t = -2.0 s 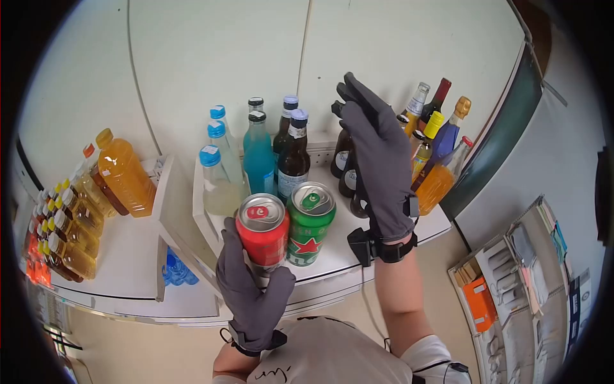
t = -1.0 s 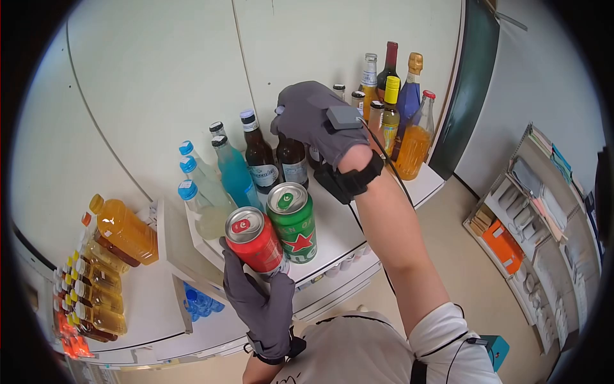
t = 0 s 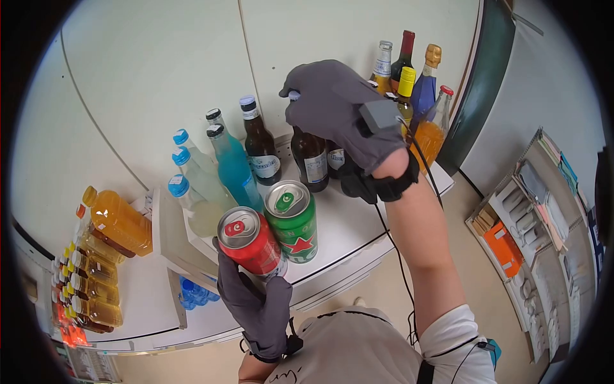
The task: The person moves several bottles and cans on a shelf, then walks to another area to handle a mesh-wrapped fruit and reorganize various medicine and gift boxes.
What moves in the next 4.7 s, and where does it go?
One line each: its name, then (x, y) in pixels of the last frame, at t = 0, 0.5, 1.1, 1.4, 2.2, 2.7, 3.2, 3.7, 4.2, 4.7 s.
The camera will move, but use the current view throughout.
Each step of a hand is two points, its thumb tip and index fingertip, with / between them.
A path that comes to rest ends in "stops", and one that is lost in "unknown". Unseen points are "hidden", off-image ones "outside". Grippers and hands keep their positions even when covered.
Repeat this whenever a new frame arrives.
brown Hoegaarden bottle: (309, 152) (293, 144) (292, 143) (297, 139) (294, 128) (291, 119) stops
brown Hoegaarden bottle: (261, 146) (261, 146) (261, 146) (261, 146) (261, 150) (286, 153) (311, 154) (315, 154) (309, 142) (309, 142)
left hand: (277, 283)/(225, 240) (276, 282)/(228, 239) (275, 282)/(224, 240) (276, 282)/(223, 240) (276, 281)/(224, 239) (276, 282)/(226, 237) (276, 279)/(231, 237) (276, 278)/(233, 238) (271, 275)/(228, 238) (283, 264)/(238, 230)
right hand: (303, 105)/(296, 92) (292, 104)/(283, 91) (296, 105)/(281, 94) (292, 94)/(278, 88) (267, 108)/(259, 103) (275, 107)/(269, 96) (326, 115)/(323, 95) (317, 117)/(310, 100) (345, 230)/(331, 216) (326, 255)/(311, 216)

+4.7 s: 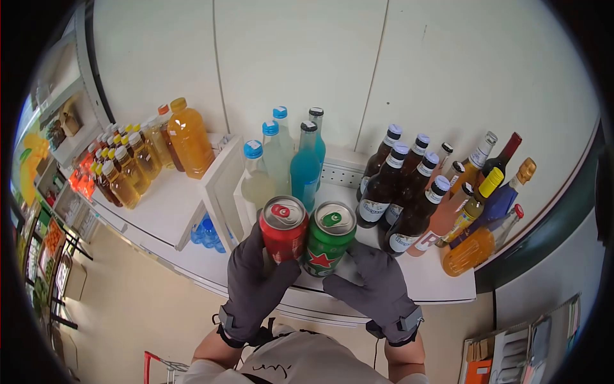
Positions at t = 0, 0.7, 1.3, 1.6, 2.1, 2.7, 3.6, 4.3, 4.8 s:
red beer can: (284, 231) (307, 235) (312, 240) (314, 241) (316, 241) (318, 240) (315, 237) stops
green Heineken can: (328, 239) (350, 222) (346, 202) (342, 186) (338, 176) (327, 174) (326, 178) (343, 187) (344, 204)
left hand: (291, 263)/(277, 214) (320, 271)/(310, 221) (316, 272)/(303, 218) (316, 273)/(296, 212) (316, 274)/(294, 213) (315, 274)/(293, 210) (312, 275)/(297, 211) (315, 272)/(305, 215) (317, 269)/(312, 215)
right hand: (328, 282)/(341, 244) (338, 263)/(352, 249) (331, 265)/(335, 253) (328, 250)/(332, 232) (321, 235)/(328, 220) (365, 197)/(378, 173) (334, 173)/(336, 147) (333, 186)/(344, 151) (335, 200)/(349, 159)

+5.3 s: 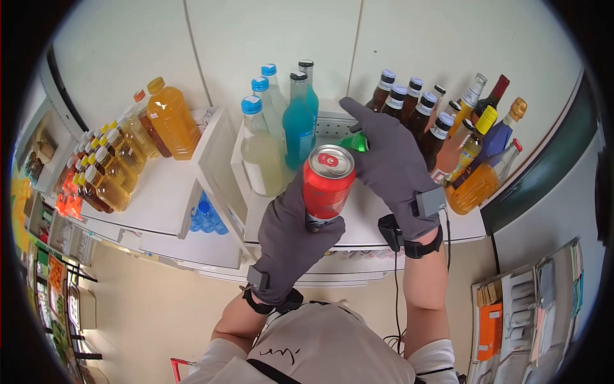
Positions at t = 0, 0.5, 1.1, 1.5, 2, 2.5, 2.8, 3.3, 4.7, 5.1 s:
red beer can: (327, 185) (325, 188) (286, 205) (282, 202) (293, 206) stops
green Heineken can: (354, 150) (355, 178) (357, 179) (334, 181) (329, 184) stops
blue RIO bottle: (298, 126) (298, 126) (298, 126) (298, 126) (298, 126) (298, 126) (296, 123) (323, 126) (338, 108) (336, 108)
left hand: (335, 221)/(321, 166) (327, 222)/(298, 166) (310, 238)/(298, 206) (305, 234)/(291, 206) (303, 243)/(276, 184) (301, 244)/(267, 176) (300, 244)/(265, 176) (302, 246)/(269, 179) stops
right hand: (342, 157)/(350, 104) (347, 177)/(348, 113) (347, 202)/(352, 138) (328, 215)/(327, 152) (378, 119)/(373, 81) (304, 79)/(304, 63) (287, 89)/(295, 79) (327, 89)/(336, 83) (354, 76)/(345, 68) (356, 74)/(343, 69)

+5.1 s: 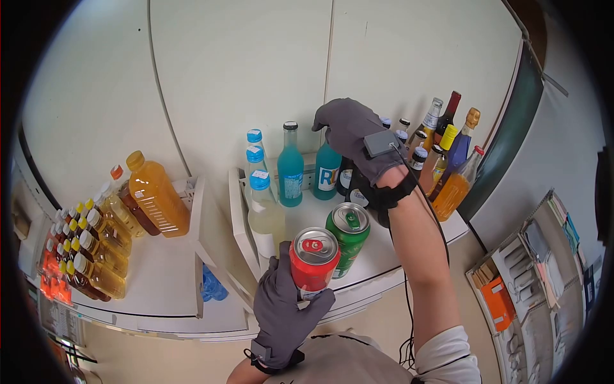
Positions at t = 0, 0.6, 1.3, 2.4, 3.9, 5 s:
red beer can: (314, 262) (313, 262) (314, 261) (310, 262) (312, 260) (375, 234)
green Heineken can: (346, 238) (346, 238) (346, 238) (346, 238) (347, 237) (404, 219)
blue RIO bottle: (291, 169) (291, 169) (313, 181) (339, 178) stops
left hand: (327, 293)/(288, 245) (327, 293)/(288, 247) (322, 292)/(301, 253) (327, 295)/(295, 249) (326, 291)/(298, 246) (381, 265)/(346, 217)
right hand: (334, 127)/(321, 124) (298, 132)/(289, 116) (320, 149)/(306, 142) (345, 149)/(330, 136) (345, 271)/(330, 218) (397, 253)/(396, 230)

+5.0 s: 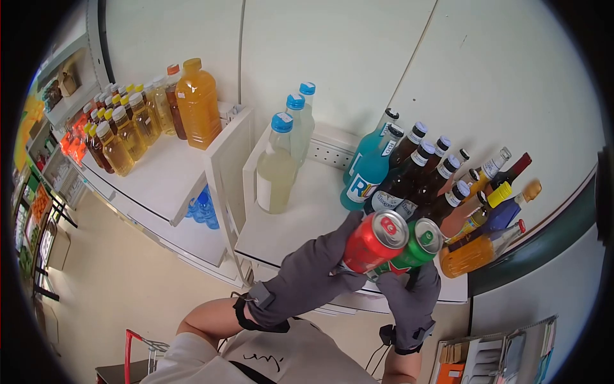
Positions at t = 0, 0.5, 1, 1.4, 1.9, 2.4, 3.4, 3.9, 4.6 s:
red beer can: (371, 244) (408, 256) stops
green Heineken can: (411, 248) (441, 267) (435, 269) stops
pale bottle with blue cap: (276, 168) (276, 168) (276, 168) (276, 170) (277, 176) (325, 172) (345, 151) (351, 148) (351, 148)
left hand: (360, 279)/(354, 210) (392, 286)/(388, 221) (268, 194)/(250, 141) (280, 134)/(284, 100) (295, 141)/(286, 130) (355, 136)/(324, 125) (368, 118)/(350, 102) (370, 91)/(349, 63) (305, 117)/(293, 99)
right hand: (384, 278)/(397, 255) (412, 284)/(425, 259) (409, 288)/(420, 261) (408, 287)/(413, 267) (405, 290)/(416, 267) (410, 289)/(418, 271) (411, 290)/(417, 268) (439, 291)/(480, 264) (375, 257)/(410, 222)

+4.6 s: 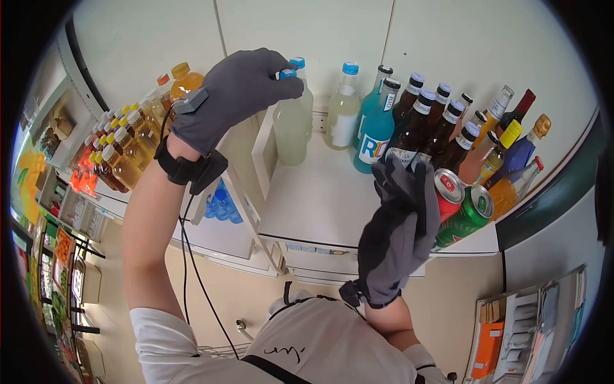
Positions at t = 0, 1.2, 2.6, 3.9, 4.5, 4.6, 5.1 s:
red beer can: (445, 195) (445, 195) (445, 195) (445, 195) (445, 195) (445, 195) (433, 198)
pale bottle with blue cap: (291, 123) (344, 129) (355, 117) stops
pale bottle with blue cap: (303, 101) hidden (299, 120) (346, 161) (352, 152) stops
left hand: (299, 88)/(284, 76) (363, 98)/(344, 82) (307, 87)/(299, 74) (372, 126)/(365, 103) (342, 162)/(358, 102) (370, 222)/(386, 152) (446, 234)/(441, 192)
right hand: (396, 209)/(424, 167) (314, 187)/(329, 157) (310, 212)/(325, 169) (318, 239)/(328, 197) (404, 297)/(421, 251) (415, 302)/(423, 255) (466, 292)/(472, 261)

